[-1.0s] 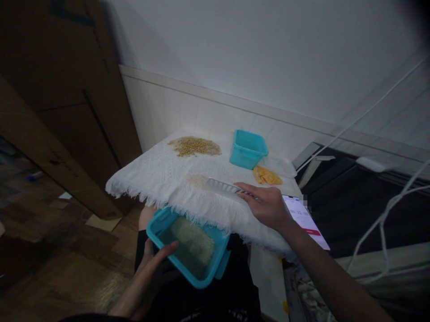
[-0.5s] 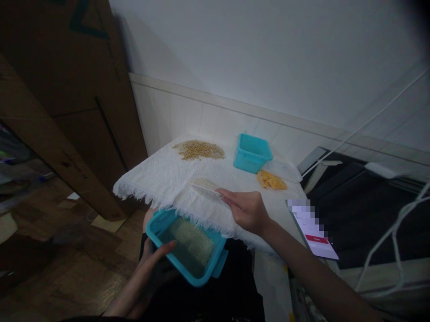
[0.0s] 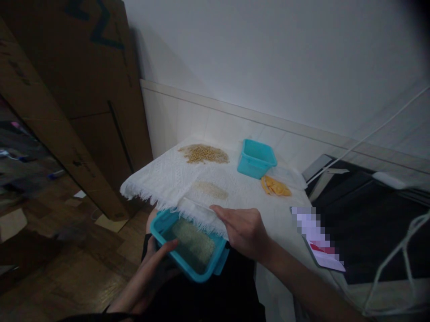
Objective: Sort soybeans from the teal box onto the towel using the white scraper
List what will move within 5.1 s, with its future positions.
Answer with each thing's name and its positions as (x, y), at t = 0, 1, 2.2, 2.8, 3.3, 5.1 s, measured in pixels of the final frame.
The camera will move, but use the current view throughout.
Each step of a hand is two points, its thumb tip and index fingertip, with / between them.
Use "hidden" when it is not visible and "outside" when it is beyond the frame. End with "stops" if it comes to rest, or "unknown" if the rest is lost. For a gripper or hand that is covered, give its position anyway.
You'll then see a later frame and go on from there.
teal box with white grains: (189, 243) (178, 242) (184, 241) (184, 241) (182, 240) hidden
white slotted scraper: (204, 207) (202, 182) (200, 181) (197, 183) (195, 186) (191, 210)
left hand: (179, 236)/(166, 226) (163, 231)/(156, 225) (169, 230)/(156, 224) (168, 232)/(158, 222) (169, 233)/(161, 223) unknown
right hand: (223, 219)/(208, 211) (214, 187)/(204, 178) (211, 186)/(200, 177) (209, 187)/(201, 179) (208, 190)/(198, 182) (210, 224)/(196, 208)

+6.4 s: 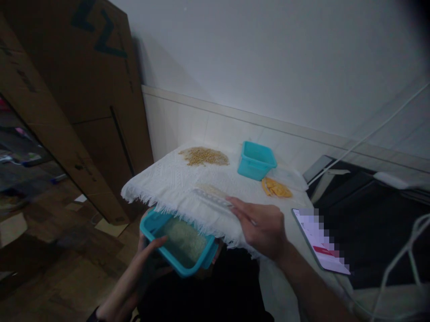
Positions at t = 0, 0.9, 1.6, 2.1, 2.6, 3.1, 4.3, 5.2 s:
teal box with white grains: (179, 241) (189, 249) (187, 248) (188, 246) (187, 248) (192, 250) stops
white slotted scraper: (216, 199) (230, 190) (216, 178) (214, 188) (204, 182) (205, 186) (234, 197) (207, 187)
left hand: (169, 234)/(160, 226) (178, 241)/(167, 232) (175, 236)/(165, 228) (176, 236)/(164, 227) (174, 237)/(164, 228) (169, 243)/(164, 229) (176, 239)/(168, 230) (170, 221)/(165, 210)
right hand: (236, 211)/(222, 203) (242, 194)/(234, 185) (225, 183)/(217, 174) (224, 192)/(214, 182) (214, 186)/(205, 177) (212, 188)/(208, 186) (239, 201)/(235, 202) (211, 189)/(207, 188)

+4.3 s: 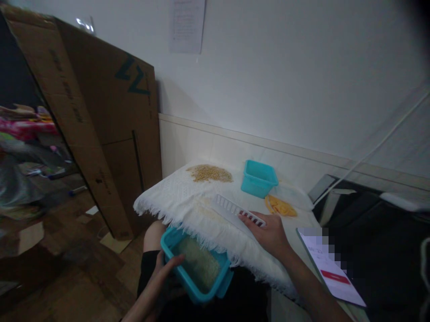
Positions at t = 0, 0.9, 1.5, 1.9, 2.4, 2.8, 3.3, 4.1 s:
white slotted scraper: (236, 212) (212, 201) (205, 201) (208, 204) (210, 204) (209, 204) (205, 207) (243, 225)
left hand: (181, 251)/(173, 243) (176, 234)/(172, 223) (178, 246)/(171, 240) (175, 259)/(167, 243) (175, 261)/(172, 244) (176, 262)/(173, 240) (176, 262)/(171, 241) (187, 235)/(177, 231)
right hand: (241, 215)/(237, 216) (216, 204)/(212, 202) (213, 204)/(208, 203) (212, 207)/(209, 206) (214, 207)/(212, 206) (214, 207)/(210, 206) (210, 209)/(206, 209) (250, 232)/(243, 229)

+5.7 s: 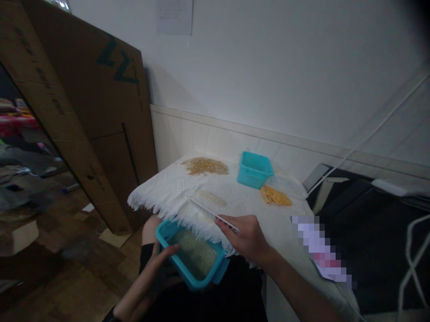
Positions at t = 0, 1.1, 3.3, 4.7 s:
white slotted scraper: (212, 214) (199, 220) (203, 202) (202, 204)
left hand: (173, 218)/(169, 212) (178, 243)/(174, 233) unknown
right hand: (219, 222)/(211, 220) (204, 226)/(197, 225) (206, 207)/(203, 210) (208, 207)/(205, 212)

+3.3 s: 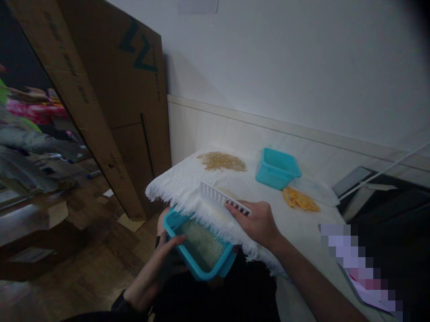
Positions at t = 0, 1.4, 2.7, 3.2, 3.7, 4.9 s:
teal box with white grains: hidden (203, 247) (200, 244) (196, 241) hidden (198, 246)
white slotted scraper: (224, 200) (223, 202) (236, 214) (223, 205) (253, 210) (236, 203)
right hand: (228, 206)/(224, 209) (231, 207)/(225, 210) (244, 221)/(236, 220) (230, 211)/(224, 213) (258, 215)/(253, 215) (239, 207)/(236, 208)

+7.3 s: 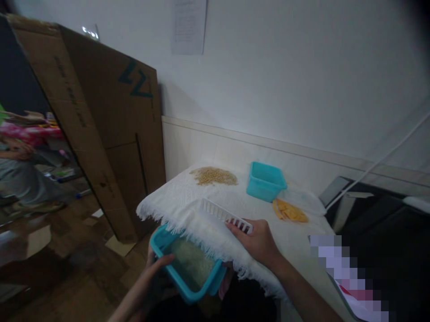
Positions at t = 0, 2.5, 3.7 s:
teal box with white grains: (188, 263) (185, 259) (182, 255)
white slotted scraper: (226, 217) (225, 213) (198, 225)
right hand: (228, 223)/(233, 236) (228, 219)/(235, 232) (203, 227)/(202, 236)

